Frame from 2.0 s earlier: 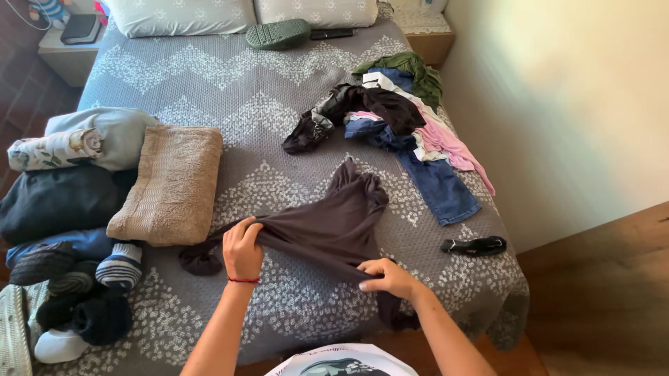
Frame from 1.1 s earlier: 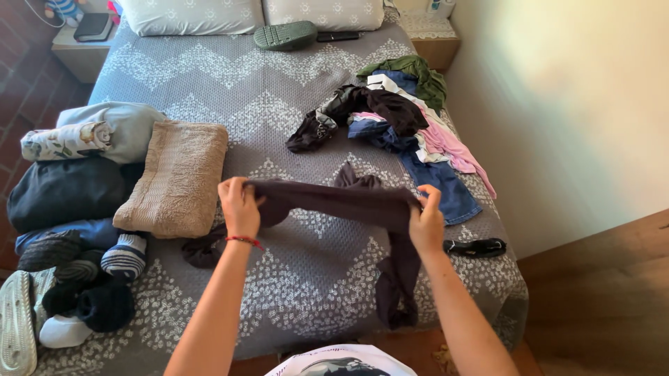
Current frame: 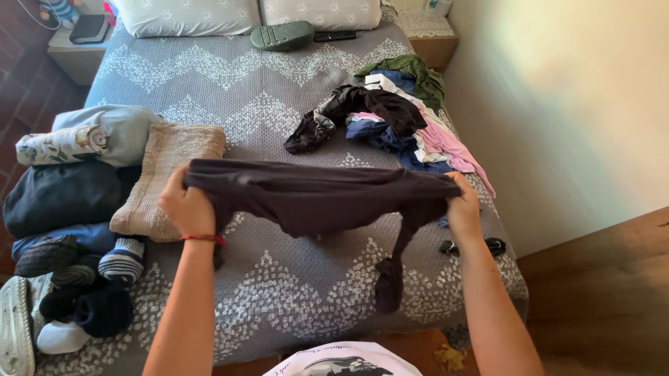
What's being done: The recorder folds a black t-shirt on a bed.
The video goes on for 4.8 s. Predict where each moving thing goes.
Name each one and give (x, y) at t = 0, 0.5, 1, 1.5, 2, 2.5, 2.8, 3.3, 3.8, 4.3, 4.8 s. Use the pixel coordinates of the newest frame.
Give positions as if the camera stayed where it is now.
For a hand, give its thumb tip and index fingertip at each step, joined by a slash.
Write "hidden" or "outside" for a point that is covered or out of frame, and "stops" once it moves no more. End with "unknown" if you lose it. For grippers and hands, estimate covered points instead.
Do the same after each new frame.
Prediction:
black long-sleeved t-shirt: (319, 195) (314, 217) (277, 236) (315, 232) (304, 234) (304, 236) (310, 243) (310, 245) (298, 228) (323, 235) (321, 238)
left hand: (194, 171)/(195, 162) (219, 176)/(178, 146) (180, 151)/(190, 138) (323, 213)/(319, 193) (249, 293)/(221, 287) (237, 291)/(235, 290) (234, 309)/(225, 297) (231, 275)/(211, 270) (227, 184)/(232, 173) (273, 90)/(269, 65) (258, 243)/(244, 258)
right hand: (441, 184)/(437, 183) (413, 226)/(404, 216) (360, 267)/(350, 265) (386, 257)/(384, 264) (368, 305)/(376, 295) (402, 307)/(399, 308) (408, 332)/(402, 336) (396, 293)/(401, 293) (331, 238)/(330, 224) (333, 137)/(342, 131) (278, 209)/(278, 202)

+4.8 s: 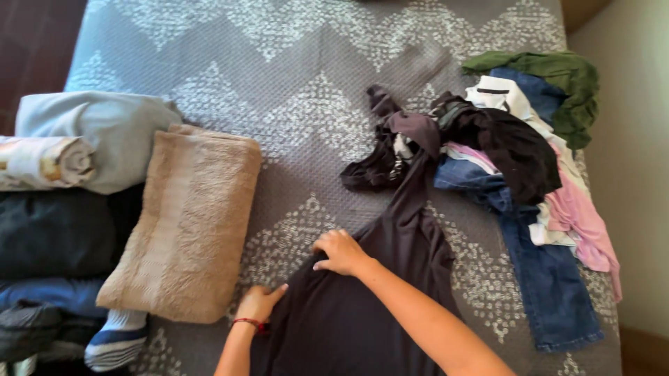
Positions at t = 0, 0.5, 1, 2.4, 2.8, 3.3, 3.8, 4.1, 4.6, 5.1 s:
black long-sleeved t-shirt: (361, 308) (356, 324) (361, 322) (350, 298) (347, 302) (352, 304) (341, 313) (350, 308) (360, 314) (359, 295)
left hand: (282, 287)/(264, 297) (277, 287)/(277, 295) (269, 268)/(255, 252) outside outside (433, 357)/(428, 348) (423, 244)/(424, 240) (417, 235)/(418, 236) (450, 237)/(446, 226) (384, 373)/outside
right hand: (314, 265)/(316, 252) (307, 260)/(309, 258) (305, 295)/(309, 262) outside (440, 322)/(447, 310) (457, 338)/(455, 327) (445, 350)/(441, 341) (445, 348)/(444, 354) (455, 347)/(457, 340) outside

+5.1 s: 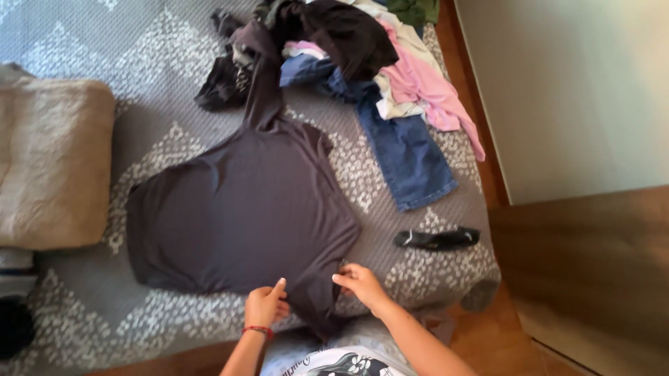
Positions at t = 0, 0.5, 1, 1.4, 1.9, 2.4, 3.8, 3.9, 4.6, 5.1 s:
black long-sleeved t-shirt: (246, 214) (248, 211) (243, 209) (243, 221) (243, 218) (244, 222) (226, 240) (230, 230) (252, 228) (251, 225)
left hand: (281, 278)/(283, 299) (300, 288)/(296, 292) (295, 295)/(300, 295) (306, 311)/(306, 318) (308, 340)/(306, 335) outside (233, 230)/(245, 201) (238, 215)/(252, 188) (269, 153)/(280, 153) (275, 136)/(278, 134)
right hand: (336, 276)/(336, 278) (354, 284)/(351, 285) (370, 313)/(371, 310) (329, 316)/(330, 305) (333, 317)/(330, 316) (329, 342)/(324, 338) (308, 287)/(311, 269) (312, 276)/(317, 265) (302, 252)/(298, 236) (300, 254)/(282, 202)

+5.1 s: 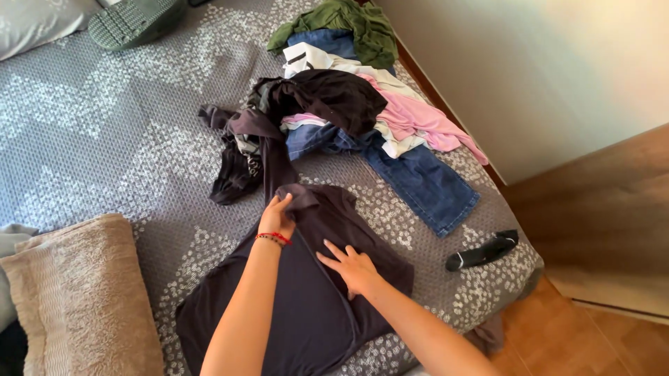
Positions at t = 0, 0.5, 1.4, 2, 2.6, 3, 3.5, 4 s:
black long-sleeved t-shirt: (296, 287) (289, 288) (291, 290) (284, 276) (278, 261) (276, 269) (277, 277) (284, 298)
left hand: (287, 194)/(289, 190) (346, 282)/(345, 270) (341, 305)/(334, 298) (278, 196)/(257, 186) (248, 141)/(251, 128) (205, 112)/(200, 92) (191, 177)/(183, 164) (293, 371)/(280, 348)
right hand: (352, 297)/(317, 254) (348, 249)/(327, 226) (348, 279)/(346, 257) (315, 240)/(307, 237) (320, 176)/(285, 212) (318, 176)/(284, 212) (311, 177)/(288, 211) (312, 223)/(314, 223)

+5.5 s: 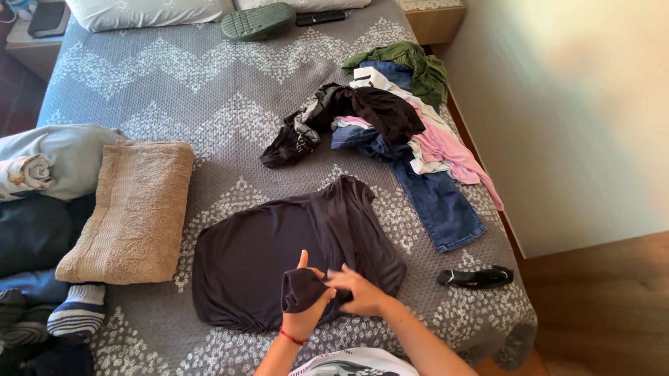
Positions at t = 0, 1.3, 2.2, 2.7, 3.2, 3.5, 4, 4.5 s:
black long-sleeved t-shirt: (296, 259) (297, 253) (300, 257) (294, 242) (296, 241) (303, 243) (299, 238) (302, 256)
left hand: (329, 289)/(301, 254) (301, 273)/(297, 250) (247, 332)/(249, 316) (238, 289)/(235, 283) (237, 271)/(235, 269) (246, 268)/(235, 269) (253, 233)/(247, 220) (242, 261)/(245, 245)
right hand: (341, 306)/(331, 287) (353, 296)/(354, 258) (386, 302)/(368, 283) (368, 239)/(363, 234) (361, 228)/(363, 210) (337, 261)/(338, 235) (340, 205)/(329, 185) (367, 219)/(361, 219)

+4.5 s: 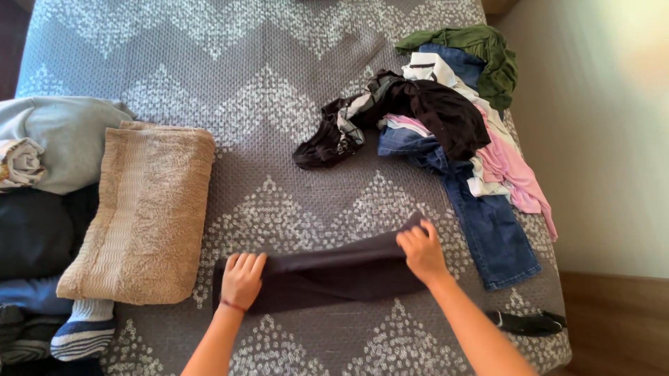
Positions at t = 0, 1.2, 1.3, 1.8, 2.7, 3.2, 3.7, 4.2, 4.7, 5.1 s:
black long-sleeved t-shirt: (326, 274) (324, 277) (323, 279) (341, 271) (386, 266) (364, 290) (353, 308) (357, 318) stops
left hand: (259, 273)/(264, 256) (264, 276)/(226, 267) (250, 279)/(205, 278) (272, 278)/(265, 270) (362, 265)/(347, 235) (340, 307)/(338, 300) (330, 351)/(318, 316) (339, 366)/(339, 353) (341, 366)/(333, 350) (342, 326)/(328, 323)
right hand: (406, 243)/(399, 243) (348, 275)/(350, 248) (345, 276)/(348, 249) (279, 321)/(308, 272) (415, 268)/(432, 278) (382, 286)/(411, 277) outside/(353, 355) (362, 372)/(364, 365) (365, 354)/(364, 354) outside/(363, 360)

